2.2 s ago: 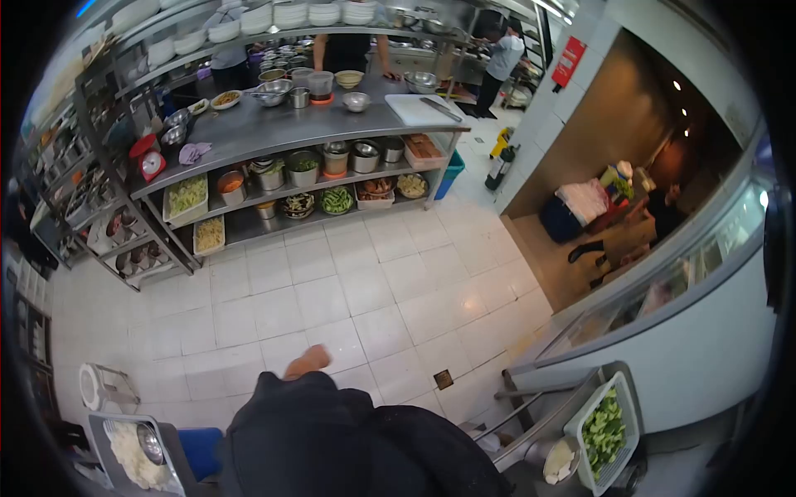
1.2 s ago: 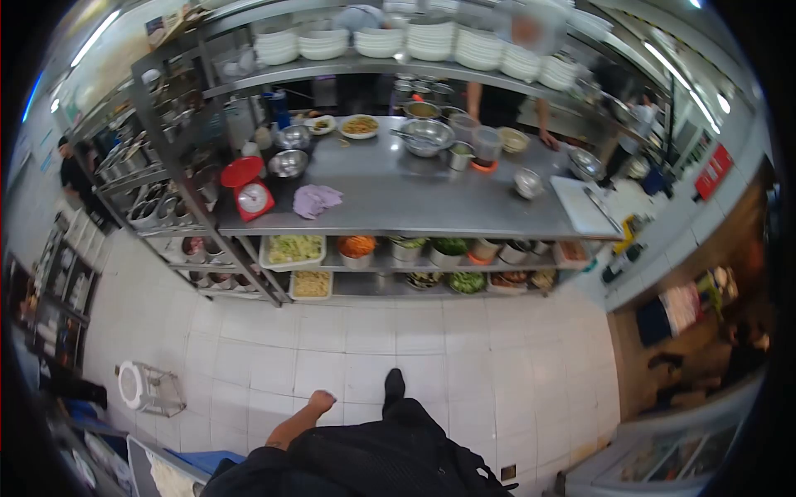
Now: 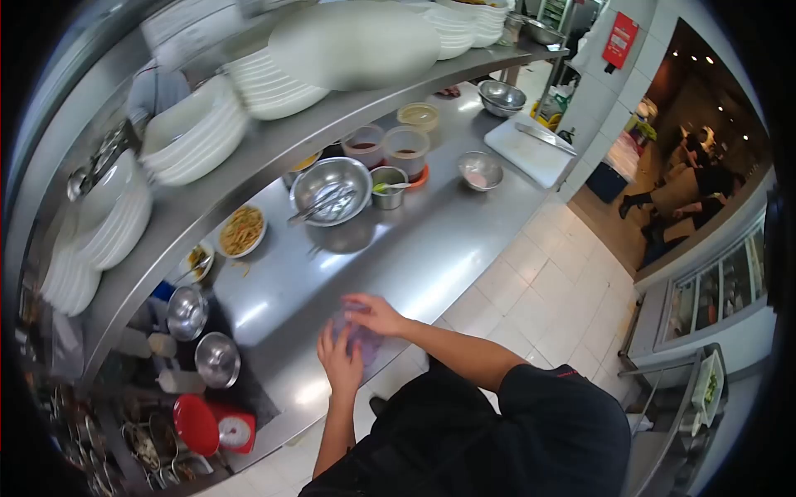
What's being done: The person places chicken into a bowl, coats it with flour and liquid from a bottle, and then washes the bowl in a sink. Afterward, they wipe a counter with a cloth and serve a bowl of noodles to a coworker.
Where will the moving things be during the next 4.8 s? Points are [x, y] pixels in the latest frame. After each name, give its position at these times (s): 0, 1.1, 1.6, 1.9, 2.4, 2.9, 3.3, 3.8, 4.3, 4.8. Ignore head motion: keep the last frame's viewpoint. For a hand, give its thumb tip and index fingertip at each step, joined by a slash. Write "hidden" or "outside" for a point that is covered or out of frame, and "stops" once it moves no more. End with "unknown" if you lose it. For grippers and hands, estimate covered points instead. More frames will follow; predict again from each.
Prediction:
purple cloth: [354, 331] [446, 181] [489, 219] [467, 252] [415, 322] [310, 367] [276, 360] stops
small steel bowl: [480, 171] [570, 361] [558, 482] hidden hidden hidden hidden hidden hidden hidden
metal tongs: [320, 205] [320, 205] [320, 205] [320, 205] [320, 205] [320, 205] [320, 205] [316, 206] [304, 228] [292, 250]
left hand: [354, 345]/[346, 331] [462, 197]/[459, 188] [496, 236]/[500, 219] unknown
right hand: [354, 310]/[350, 296] [568, 390]/[567, 391] [547, 491]/[544, 491] unknown

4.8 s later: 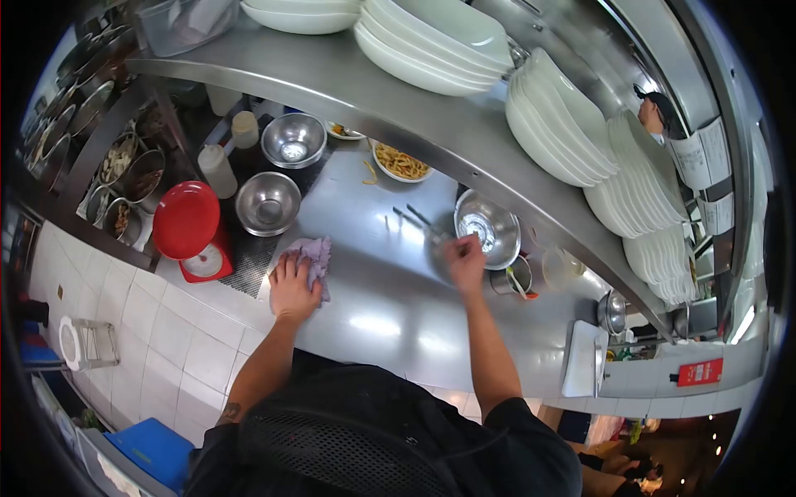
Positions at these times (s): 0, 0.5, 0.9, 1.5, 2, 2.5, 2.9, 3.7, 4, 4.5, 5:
metal tongs: [422, 225] [388, 198] [384, 179] [421, 165] [356, 195] [433, 176] [379, 174] hidden hidden [392, 179] [366, 168]
right hand: [452, 245]/[460, 238] [396, 221]/[402, 214] [399, 201]/[402, 193] [430, 181]/[438, 174] [371, 209]/[373, 202] [435, 189]/[443, 181] [394, 186]/[398, 175] [457, 171]/[460, 166] [436, 169]/[442, 165] [395, 191]/[403, 185] [363, 183]/[373, 177]

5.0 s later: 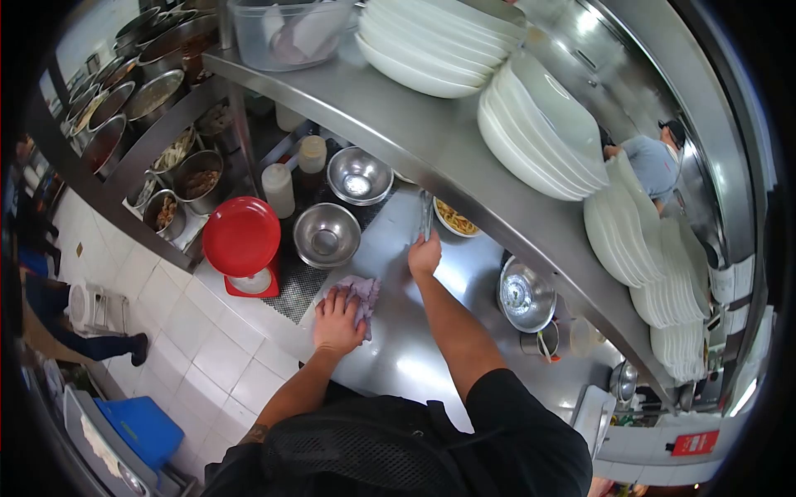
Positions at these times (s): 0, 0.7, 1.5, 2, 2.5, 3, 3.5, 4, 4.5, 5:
purple cloth: [354, 299] [357, 302] [373, 304] [371, 302] [374, 301] [403, 281] [443, 235] [448, 232] [433, 242] [471, 270]
metal tongs: [425, 216] [479, 241] [530, 316] [538, 312] stops
white bowl of noodles: [458, 216] [458, 216] [458, 216] [464, 250] [469, 286] [473, 322] [469, 345] stops
left hand: [361, 320]/[356, 294] [363, 321]/[358, 295] [367, 320]/[363, 297] [366, 319]/[365, 293] [364, 316]/[364, 292] [395, 265]/[384, 253] [451, 230]/[436, 216] [455, 225]/[448, 215] [429, 236]/[435, 224] [474, 261]/[483, 265]
right hand: [422, 232]/[432, 227] [475, 248]/[478, 242] [523, 322]/[536, 322] [476, 283]/[476, 281] [470, 240]/[470, 238] [463, 349]/[469, 346] [450, 376]/[460, 372] stops

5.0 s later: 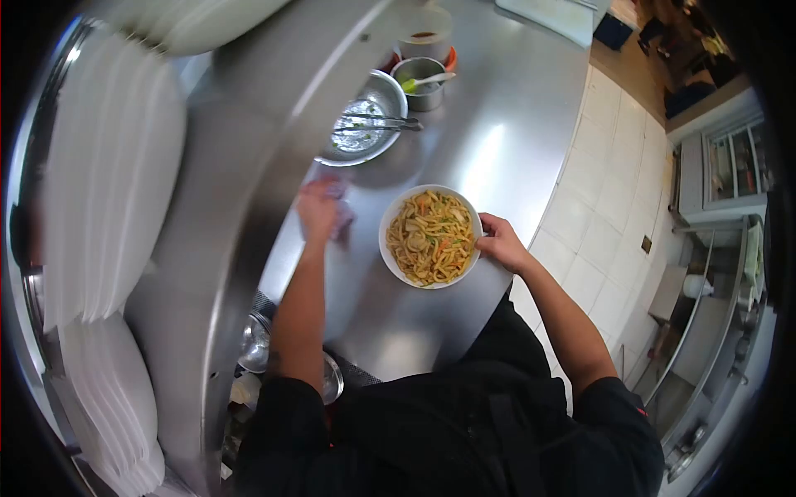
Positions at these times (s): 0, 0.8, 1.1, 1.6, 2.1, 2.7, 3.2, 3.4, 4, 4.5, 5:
purple cloth: [332, 209] [388, 351] [379, 358] [379, 358] [379, 358] hidden hidden hidden hidden hidden hidden
white bowl of noodles: [430, 236] [430, 252] [450, 276] [452, 422] [407, 496] outside outside outside outside outside outside
left hand: [323, 196]/[328, 181] [390, 349]/[383, 337] [396, 350]/[376, 346] [456, 426]/[458, 412] [430, 494]/[422, 479] outside outside outside outside outside outside
right hand: [475, 240]/[466, 219] [469, 236]/[456, 221] [484, 246]/[465, 234] [465, 364]/[443, 363] [385, 469]/[386, 464] outside [349, 475]/[339, 471] [343, 489]/[340, 481] outside outside outside

